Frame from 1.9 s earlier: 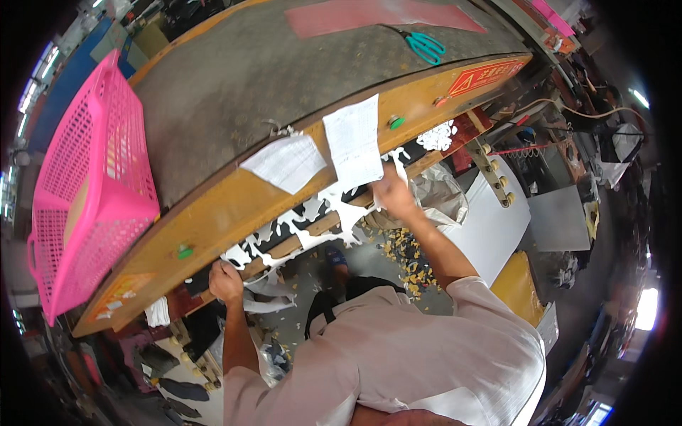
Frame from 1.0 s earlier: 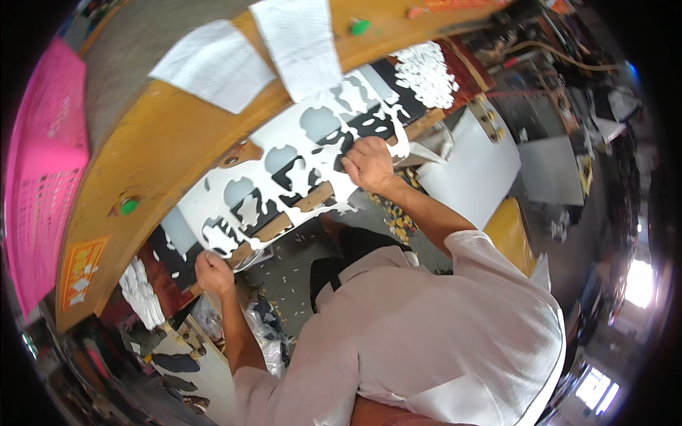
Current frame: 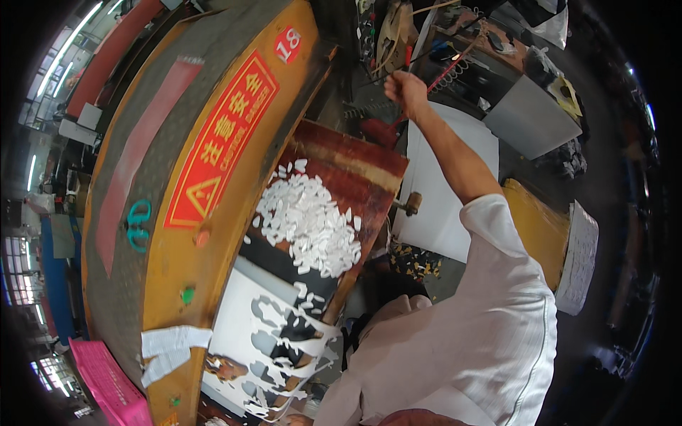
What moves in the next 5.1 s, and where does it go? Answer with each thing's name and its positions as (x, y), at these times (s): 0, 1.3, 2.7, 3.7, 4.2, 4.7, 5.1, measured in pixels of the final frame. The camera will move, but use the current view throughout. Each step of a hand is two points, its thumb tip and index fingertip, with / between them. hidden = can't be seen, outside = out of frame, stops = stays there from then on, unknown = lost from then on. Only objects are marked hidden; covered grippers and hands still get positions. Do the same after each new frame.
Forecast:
wooden cutting die: (226, 368) (226, 368) (226, 368) (226, 368) (215, 370) (206, 366) (211, 353)
white sheet with cutouts: (256, 341) (255, 348) (256, 351) (247, 356) (253, 354) (244, 365) (244, 361)
sliding wooden press table with cutting mat: (266, 325) (266, 325) (266, 325) (257, 337) (260, 334) (253, 332) (253, 332)
small metal pick: hidden hidden hidden hidden (261, 406) (236, 378) (239, 379)
left hand: (281, 390)/(269, 395) (310, 369)/(291, 372) (316, 378)/(294, 380) (249, 405)/(250, 403) (257, 402)/(259, 403) (234, 375)/(232, 376) (234, 375)/(233, 376)
right hand: (392, 73)/(389, 74) (368, 4)/(367, 3) (374, 11)/(374, 12) (263, 335)/(254, 329) (241, 372)/(221, 363) (224, 370)/(211, 358) (233, 356)/(218, 348)

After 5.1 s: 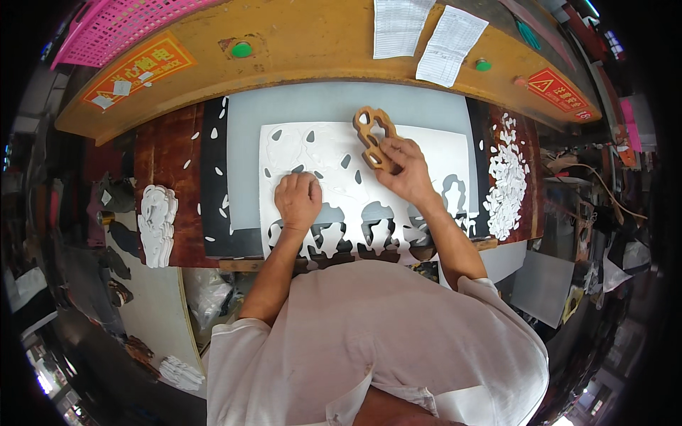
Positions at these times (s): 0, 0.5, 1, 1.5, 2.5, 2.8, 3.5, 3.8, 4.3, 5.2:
wooden cutting die: (376, 138) (373, 152) (374, 157) (386, 161) (385, 155) (387, 164) (434, 164) (409, 166) (404, 166) (469, 228)
small metal pick: (311, 192) (305, 199) (302, 200) stops
left hand: (314, 181)/(313, 181) (310, 190)/(310, 188) (309, 193)/(309, 190) (308, 193)/(308, 191) stops
right hand: (379, 170)/(382, 147) (373, 181)/(374, 161) (383, 194)/(392, 153) (420, 170)/(426, 137) (400, 183)/(395, 147) (408, 188)/(397, 154) (424, 187)/(444, 173) (404, 176)/(423, 171) (401, 151)/(431, 142) (493, 240)/(474, 209)

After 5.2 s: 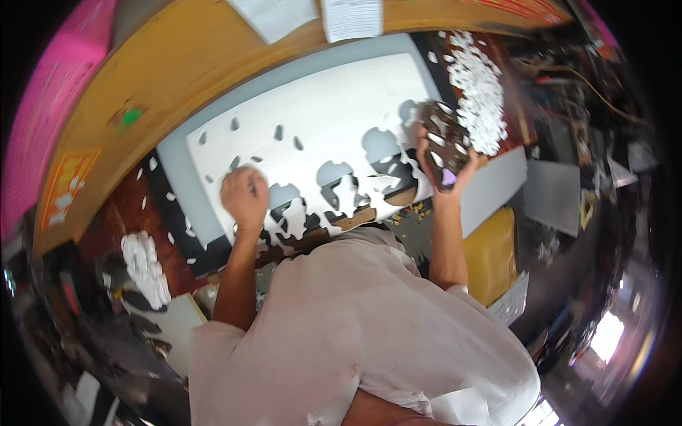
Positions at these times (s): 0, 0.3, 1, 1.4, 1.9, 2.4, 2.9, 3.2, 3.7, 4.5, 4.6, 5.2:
wooden cutting die: (444, 144) (458, 138) (315, 110) (315, 120) (314, 113) (317, 111) (323, 120) stops
white sheet with cutouts: (314, 141) (315, 148) (315, 151) (315, 155) (311, 151) (312, 151) (309, 142) (313, 146) stops
left hand: (256, 176)/(254, 174) (257, 175)/(255, 176) (259, 175)/(257, 175) (258, 176)/(256, 175) (256, 174)/(256, 175) (257, 176)/(256, 176) (254, 176)/(254, 174) (289, 150)/(286, 131) (291, 145)/(292, 124) stops
right hand: (477, 150)/(443, 122) (479, 144)/(458, 126) (330, 142)/(318, 111) (330, 119)/(329, 90) (325, 147)/(323, 113) (324, 149)/(327, 111) (368, 127)/(371, 113) (350, 163)/(360, 136) (352, 164)/(361, 141) (357, 170)/(359, 149) stops

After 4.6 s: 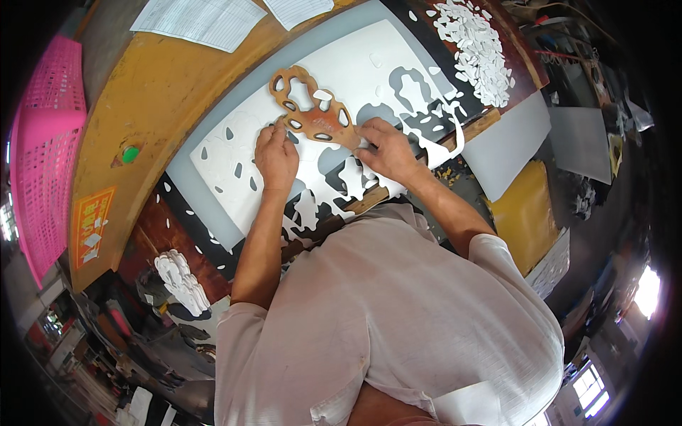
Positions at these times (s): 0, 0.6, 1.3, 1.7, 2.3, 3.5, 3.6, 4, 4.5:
white sheet with cutouts: (318, 133) (318, 133) (316, 137) (314, 140) (316, 159) (284, 152) stops
sliding wooden press table with cutting mat: (307, 130) (307, 130) (307, 130) (300, 145) (309, 163) (269, 152) stops
left hand: (283, 139)/(282, 118) (287, 141)/(286, 119) (279, 186)/(280, 176) (279, 205)/(278, 194) (275, 211)/(274, 212) (237, 265)/(224, 267) (218, 294)/(208, 299) (203, 281)/(187, 293) (206, 297)/(201, 301)
right hand: (360, 151)/(357, 130) (365, 151)/(360, 128) (395, 89)/(382, 75) (423, 76)/(419, 67) (408, 98)/(413, 79) (401, 119)/(403, 116) (404, 117)/(403, 110) (245, 260)/(236, 249) (187, 294)/(188, 288)

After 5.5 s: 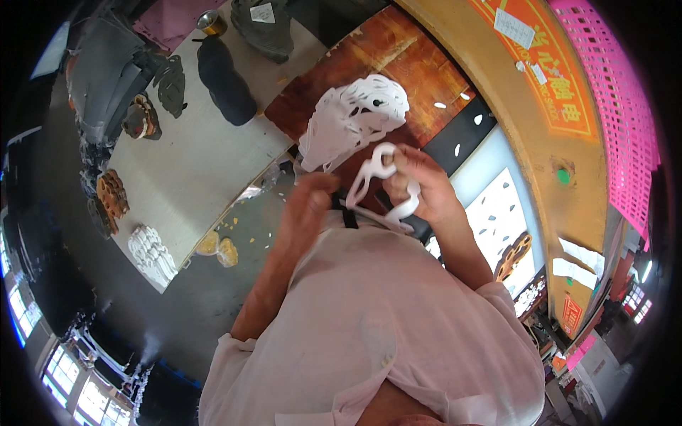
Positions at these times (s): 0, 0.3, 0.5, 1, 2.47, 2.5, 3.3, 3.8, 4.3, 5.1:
stack of white cut pieces: (352, 122) (354, 132) (355, 123) (367, 126) (352, 118) (341, 121) (208, 209) (181, 206) stops
left hand: (339, 190)/(328, 177) (342, 196)/(336, 198) (338, 171)/(333, 167) (356, 148)/(352, 132) (366, 155)/(334, 124) (349, 157)/(319, 127) (192, 203)/(196, 203) (230, 238)/(227, 232) (294, 259)/(296, 253) (345, 241)/(346, 238)
right hand: (401, 156)/(387, 160) (408, 142)/(398, 140) (385, 147)/(381, 144) (419, 131)/(411, 125) (396, 140)/(372, 139) (385, 144)/(362, 142) (346, 175)/(349, 166) (365, 206)/(360, 201) (365, 197)/(368, 187) (398, 211)/(399, 197)

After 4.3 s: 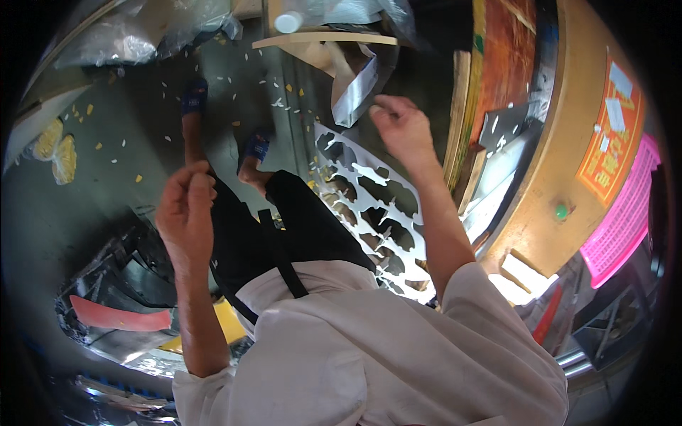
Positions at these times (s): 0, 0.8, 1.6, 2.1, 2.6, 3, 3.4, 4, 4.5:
left hand: (199, 177)/(202, 165) (288, 172)/(287, 166) (238, 197)/(237, 193) (212, 214)/(208, 210) (335, 205)/(331, 195) outside outside outside outside
right hand: (375, 113)/(378, 103) (403, 156)/(411, 139) (353, 179)/(357, 168) (305, 179)/(309, 156) (467, 153)/(445, 136) (453, 183)/(423, 148) (438, 214)/(423, 183) (434, 225)/(410, 190) (461, 167)/(441, 141)

